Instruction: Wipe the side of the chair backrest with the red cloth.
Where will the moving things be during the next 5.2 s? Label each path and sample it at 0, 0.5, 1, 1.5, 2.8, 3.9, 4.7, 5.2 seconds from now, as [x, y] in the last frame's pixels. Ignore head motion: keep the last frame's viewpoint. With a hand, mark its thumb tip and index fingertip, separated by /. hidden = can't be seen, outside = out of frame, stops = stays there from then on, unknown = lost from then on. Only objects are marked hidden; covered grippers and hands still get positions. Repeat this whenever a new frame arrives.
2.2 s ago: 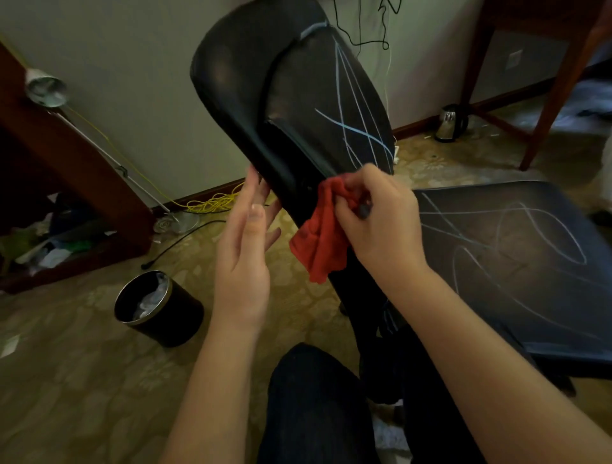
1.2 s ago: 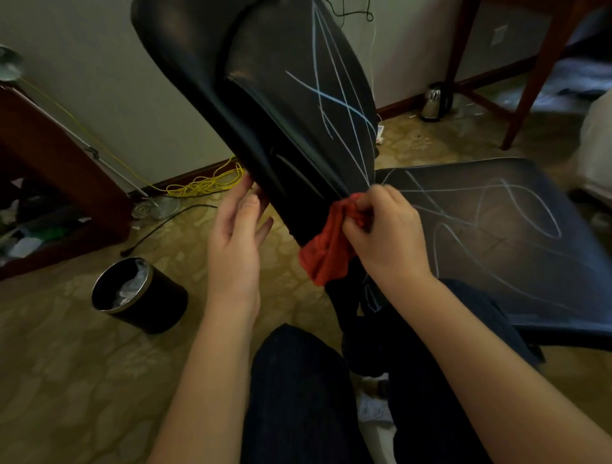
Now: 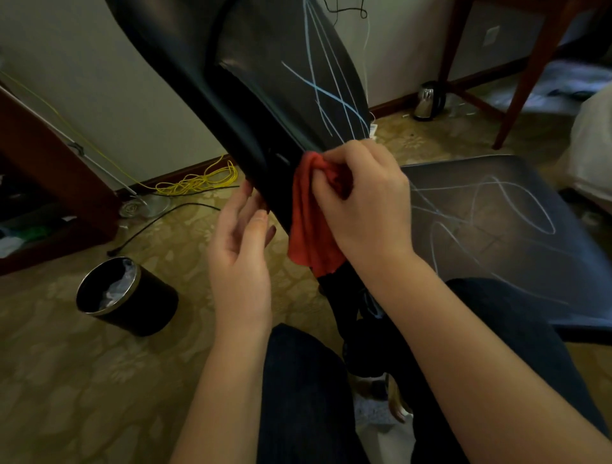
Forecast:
red cloth: [312, 212] [372, 297] [335, 240] [359, 266] [367, 279] [365, 299] [366, 297] [348, 311]
black swivel chair with chalk marks: [373, 191] [383, 196] [383, 199] [380, 199] [377, 214] [374, 211] stops
left hand: [255, 213]/[246, 176] [260, 212]/[248, 176] [266, 224]/[252, 182] [267, 230]/[261, 196] [329, 308]/[322, 283] [325, 308]/[321, 285] [325, 307]/[322, 284] [323, 306]/[317, 282]
right hand: [320, 164]/[326, 166] [373, 275]/[386, 283] [348, 198]/[349, 189] [377, 243]/[379, 242] [380, 262]/[382, 259] [370, 288]/[379, 290] [374, 280]/[379, 282] [349, 301]/[354, 302]

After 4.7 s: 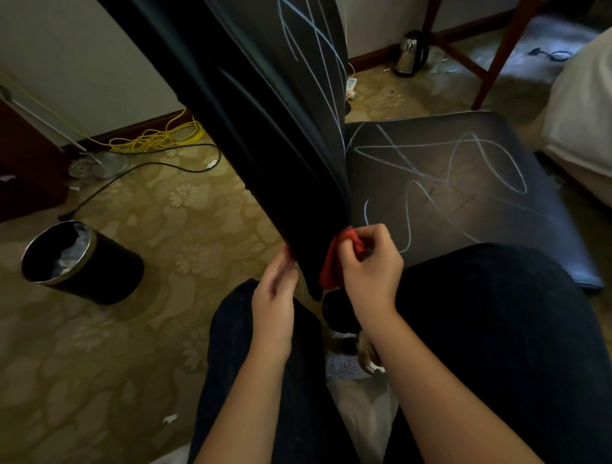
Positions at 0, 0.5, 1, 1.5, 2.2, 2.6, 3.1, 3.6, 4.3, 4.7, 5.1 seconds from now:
red cloth: [338, 255] [319, 270] [340, 250] [322, 276] [319, 269] [321, 273] [323, 273] [322, 277] [331, 272] [325, 279] [323, 279]
left hand: [294, 267]/[290, 242] [292, 265]/[285, 240] [292, 265]/[286, 238] [290, 265]/[284, 239] [290, 267]/[287, 242] [289, 267]/[287, 243] [308, 279]/[295, 249] [295, 287]/[296, 256] [300, 299]/[304, 264] [299, 302]/[304, 265] [298, 297]/[299, 263]
right hand: [347, 237]/[352, 239] [320, 260]/[326, 261] [343, 237]/[346, 234] [322, 268]/[323, 269] [308, 281]/[318, 257] [317, 283]/[316, 266] [322, 281]/[320, 259] [318, 289]/[317, 276] [325, 287]/[325, 272] [320, 290]/[320, 278] [322, 290]/[319, 281]

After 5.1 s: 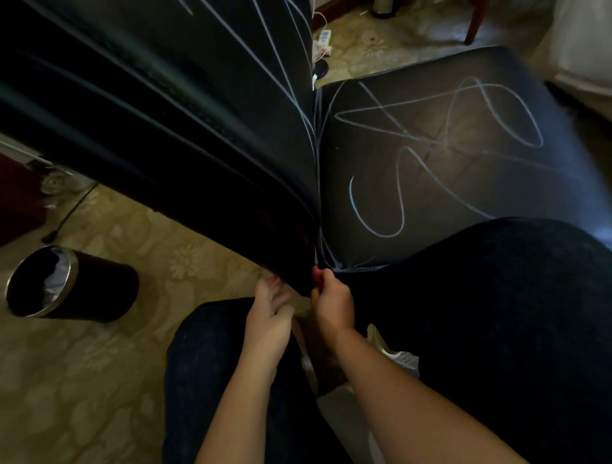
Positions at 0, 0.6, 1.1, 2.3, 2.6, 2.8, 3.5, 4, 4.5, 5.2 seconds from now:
red cloth: [318, 277] [315, 284] [310, 279] [227, 252] [259, 260] [216, 238] outside [186, 183] [252, 259] [342, 218]
black swivel chair with chalk marks: [318, 142] [321, 141] [319, 140] [306, 133] [304, 131] [298, 135] [278, 137] [299, 135] [294, 142] [308, 127]
left hand: [289, 308]/[284, 270] [288, 310]/[281, 268] [286, 307]/[284, 268] [189, 257]/[166, 201] [185, 262]/[172, 211] [161, 252]/[157, 204] [22, 196]/[17, 113] [42, 224]/[24, 127] [63, 230]/outside [171, 240]/[127, 186]
right hand: [318, 290]/[314, 279] [315, 293]/[311, 277] [312, 289]/[307, 267] [229, 243]/[220, 210] [261, 258]/[253, 228] [211, 230]/[198, 188] outside [122, 100]/[68, 42] [215, 215]/[168, 205] [344, 197]/[316, 179]

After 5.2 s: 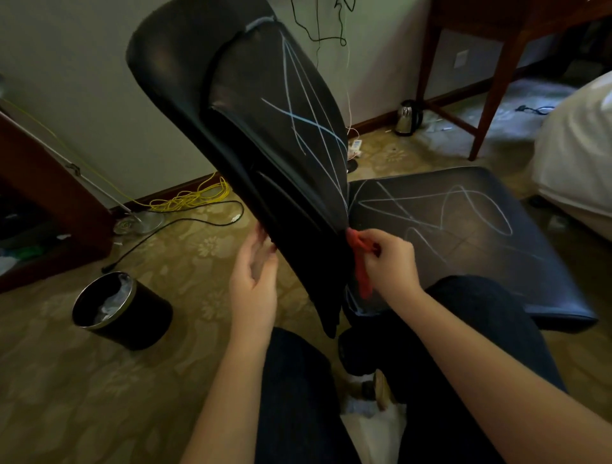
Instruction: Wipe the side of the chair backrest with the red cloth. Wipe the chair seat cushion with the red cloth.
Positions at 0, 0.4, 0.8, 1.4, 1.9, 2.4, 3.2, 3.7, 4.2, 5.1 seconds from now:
red cloth: [361, 258] [342, 235] [328, 206] [347, 294] [334, 310] [361, 330] [451, 351] [524, 363] [526, 387] [498, 384]
black swivel chair with chalk marks: [349, 206] [348, 206] [349, 210] [348, 208] [348, 210] [345, 219] [356, 218] [378, 212] [388, 207] [389, 205]
left hand: [273, 251]/[261, 222] [299, 293]/[294, 271] [299, 301]/[291, 279] [315, 314]/[306, 289] [312, 321]/[314, 302] [315, 313]/[318, 294] [327, 309]/[309, 280] [398, 322]/[394, 295] [439, 341]/[440, 321] [433, 372]/[443, 339]
right hand: [363, 246]/[348, 234] [350, 250]/[341, 226] [337, 220]/[326, 195] [353, 303]/[347, 282] [340, 319]/[332, 301] [370, 329]/[359, 313] [458, 354]/[448, 332] [542, 371]/[527, 342] [551, 386]/[534, 366] [501, 389]/[503, 380]

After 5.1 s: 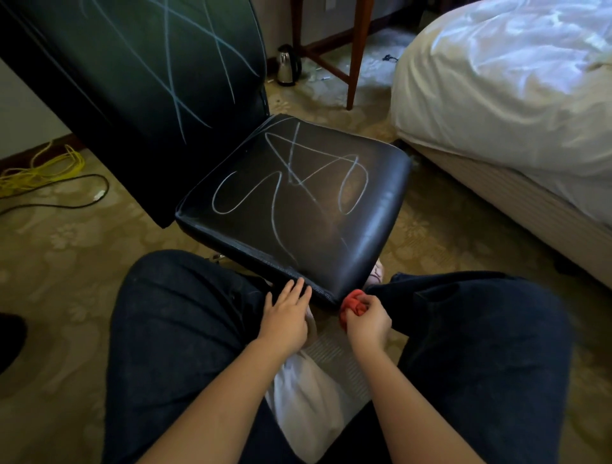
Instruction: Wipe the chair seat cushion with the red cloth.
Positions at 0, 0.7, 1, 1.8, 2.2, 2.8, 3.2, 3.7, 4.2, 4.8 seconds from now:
red cloth: [352, 305] [378, 269] [389, 271] [370, 264] [402, 259] [372, 243] [327, 236] [363, 231] [375, 218] [367, 250]
black swivel chair with chalk marks: [236, 153] [219, 166] stops
left hand: [299, 311]/[308, 279] [293, 290]/[292, 259] [291, 292]/[290, 260] [298, 291]/[297, 260] [288, 285]/[285, 257] [296, 279]/[291, 255] [282, 286]/[280, 263] [293, 284]/[294, 258] [298, 278]/[297, 254] [294, 280]/[294, 251]
right hand: [354, 309]/[355, 301] [371, 280]/[376, 264] [385, 282]/[386, 270] [364, 279]/[365, 267] [398, 269]/[400, 260] [368, 255]/[368, 243] [314, 247]/[309, 236] [355, 238]/[352, 223] [377, 227]/[371, 218] [360, 272]/[357, 241]

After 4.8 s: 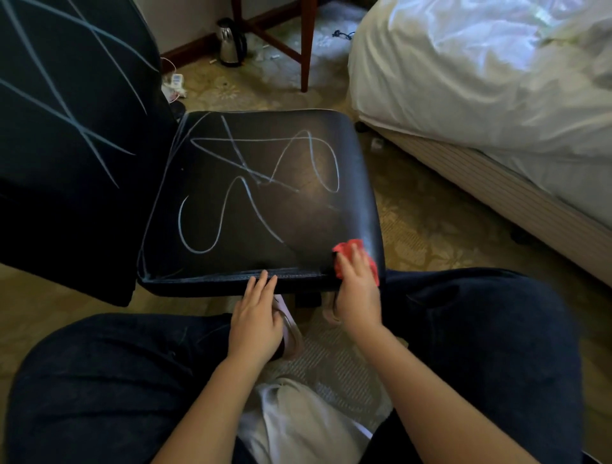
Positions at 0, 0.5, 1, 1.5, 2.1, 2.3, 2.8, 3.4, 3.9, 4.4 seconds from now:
red cloth: [352, 257] [366, 256] [345, 254] [311, 250] [286, 270] [349, 251] [295, 242] [278, 224] [278, 218] [375, 198]
black swivel chair with chalk marks: [166, 174] [163, 176] [164, 179] [160, 188] stops
left hand: [275, 304]/[271, 269] [228, 307]/[223, 275] [214, 314]/[202, 282] [227, 321]/[222, 286] [237, 319]/[223, 284] [240, 314]/[225, 282] [236, 317]/[223, 283] [236, 316]/[224, 283] [239, 315]/[225, 283] [241, 311]/[224, 280]
right hand: [347, 282]/[341, 248] [362, 270]/[360, 258] [345, 273]/[340, 263] [311, 277]/[305, 271] [294, 274]/[290, 257] [359, 254]/[352, 236] [307, 267]/[293, 240] [294, 246]/[279, 224] [284, 246]/[274, 222] [379, 211]/[372, 197]

